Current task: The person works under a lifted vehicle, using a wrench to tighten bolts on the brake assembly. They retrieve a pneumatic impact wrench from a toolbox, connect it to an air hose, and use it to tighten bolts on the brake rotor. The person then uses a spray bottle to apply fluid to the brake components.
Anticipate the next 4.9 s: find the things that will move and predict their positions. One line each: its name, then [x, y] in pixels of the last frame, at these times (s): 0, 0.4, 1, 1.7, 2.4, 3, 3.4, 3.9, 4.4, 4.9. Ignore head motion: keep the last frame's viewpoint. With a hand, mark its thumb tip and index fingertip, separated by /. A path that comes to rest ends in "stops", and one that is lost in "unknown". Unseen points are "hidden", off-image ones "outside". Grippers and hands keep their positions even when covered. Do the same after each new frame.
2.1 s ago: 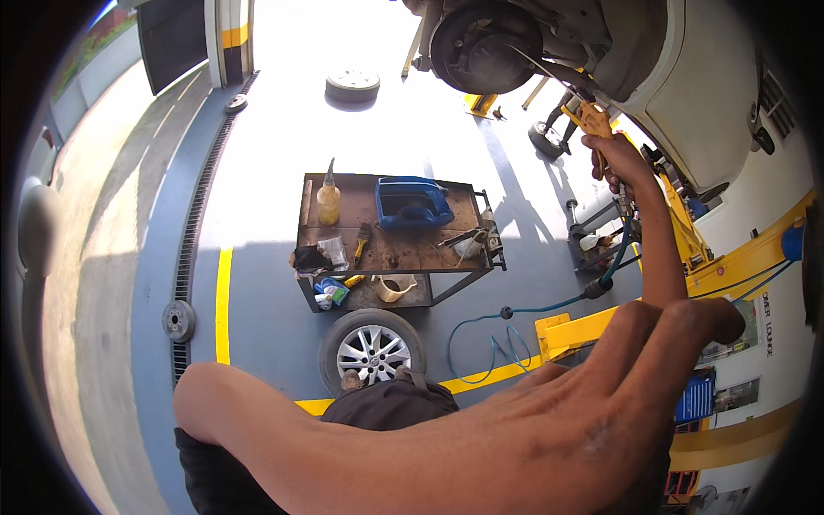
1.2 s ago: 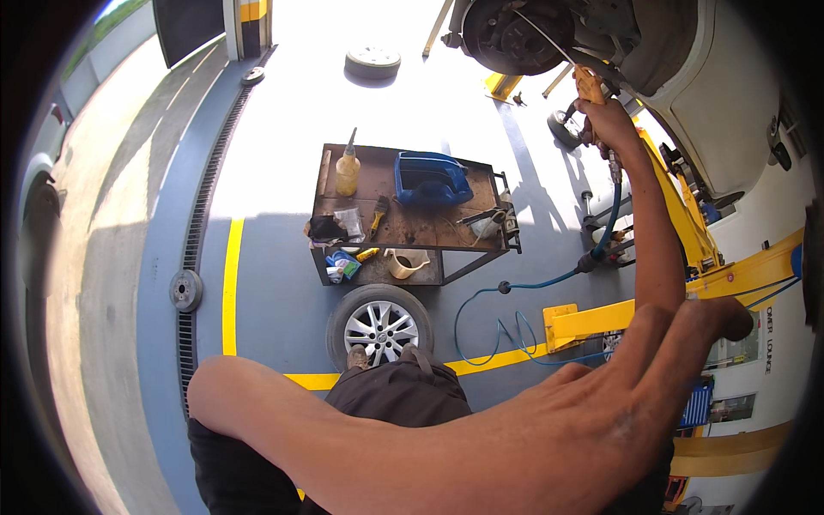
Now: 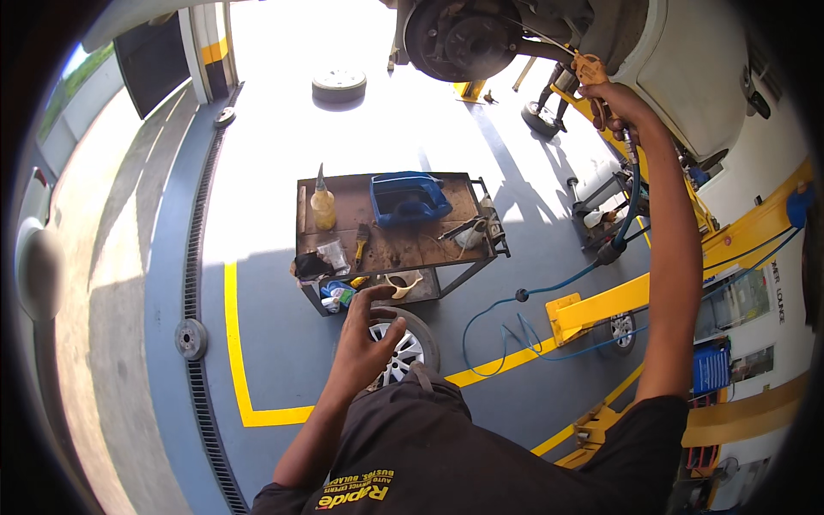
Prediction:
yellow air blow gun with blue hose: [590, 72] [591, 62] [560, 40] [523, 44] [505, 148] [541, 149] [567, 162] [549, 251] [497, 247] [505, 246]
left hand: [402, 323]/[390, 291] [401, 328]/[390, 301] [405, 336]/[396, 313] [387, 342]/[378, 319] [368, 339]/[361, 320] [387, 322]/[383, 303] [418, 313]/[412, 297] [465, 303]/[457, 296] [466, 301]/[455, 299] [460, 290]/[449, 288]
right hand: [586, 89]/[596, 106] [584, 80]/[597, 100] [550, 61]/[564, 78] [515, 68]/[526, 83] [501, 161]/[508, 177] [531, 164]/[537, 176] [549, 167]/[553, 181] [539, 247]/[540, 252] [486, 245]/[499, 245] [498, 250]/[503, 248]

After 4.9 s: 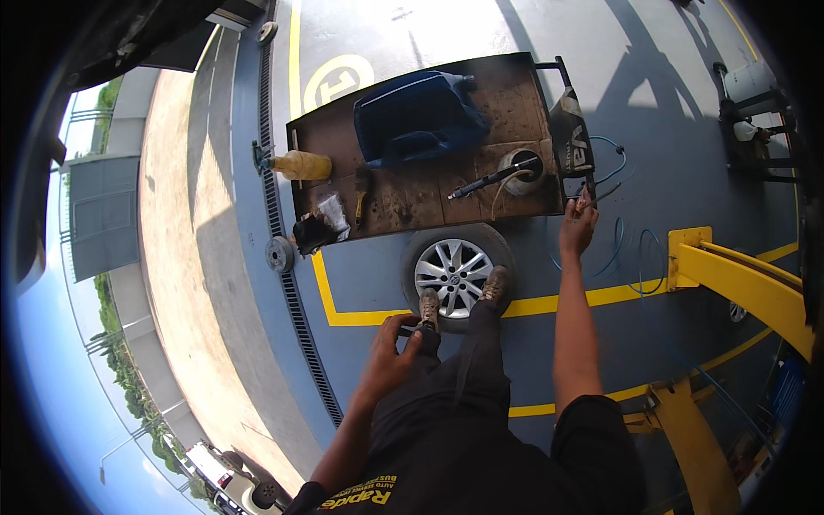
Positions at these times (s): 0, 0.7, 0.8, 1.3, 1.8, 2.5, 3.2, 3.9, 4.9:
dirty crumpled rag: [313, 232] [313, 232] [313, 232] [298, 225] [222, 233] [115, 115] hidden hidden outside
dark-handled screwdriver: hidden hidden hidden [461, 297] [261, 278] [130, 209] [55, 142] [77, 120] outside
left hand: [419, 334]/[413, 320] [386, 294]/[385, 284] [355, 272]/[353, 262] [294, 240]/[292, 235] [196, 222]/[208, 207] [76, 139]/[91, 98] unknown
right hand: [573, 200]/[586, 194] [551, 191]/[562, 180] [550, 191]/[566, 180] [456, 296]/[461, 291] [267, 292]/[269, 276] [160, 243]/[110, 196] unknown

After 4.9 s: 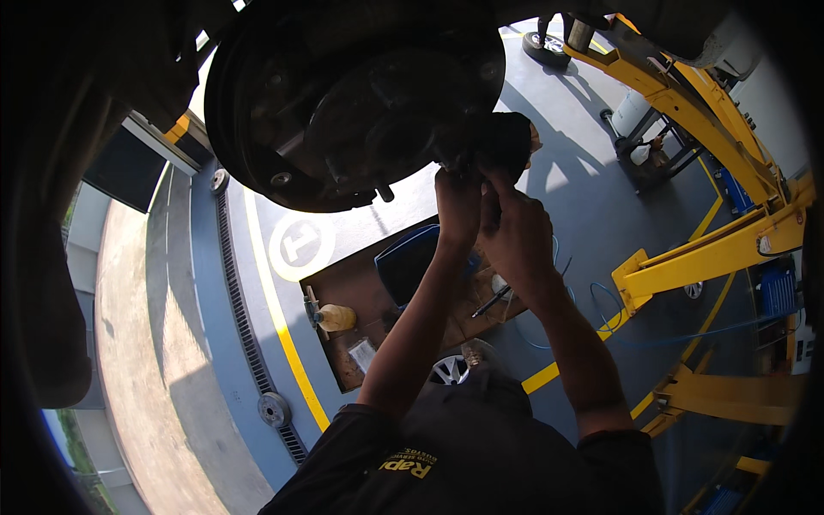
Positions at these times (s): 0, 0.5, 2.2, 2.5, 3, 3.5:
dirty crumpled rag: [505, 144] [538, 83] outside outside outside [309, 4]
dark-handled screwdriver: [487, 193] [546, 124] [569, 20] outside hidden outside
left hand: [473, 163]/[473, 163] [509, 95]/[539, 80] [559, 52]/[553, 52] [355, 57]/outside unknown
right hand: [482, 197]/[479, 168] [541, 129]/[529, 109] [540, 17]/outside outside unknown

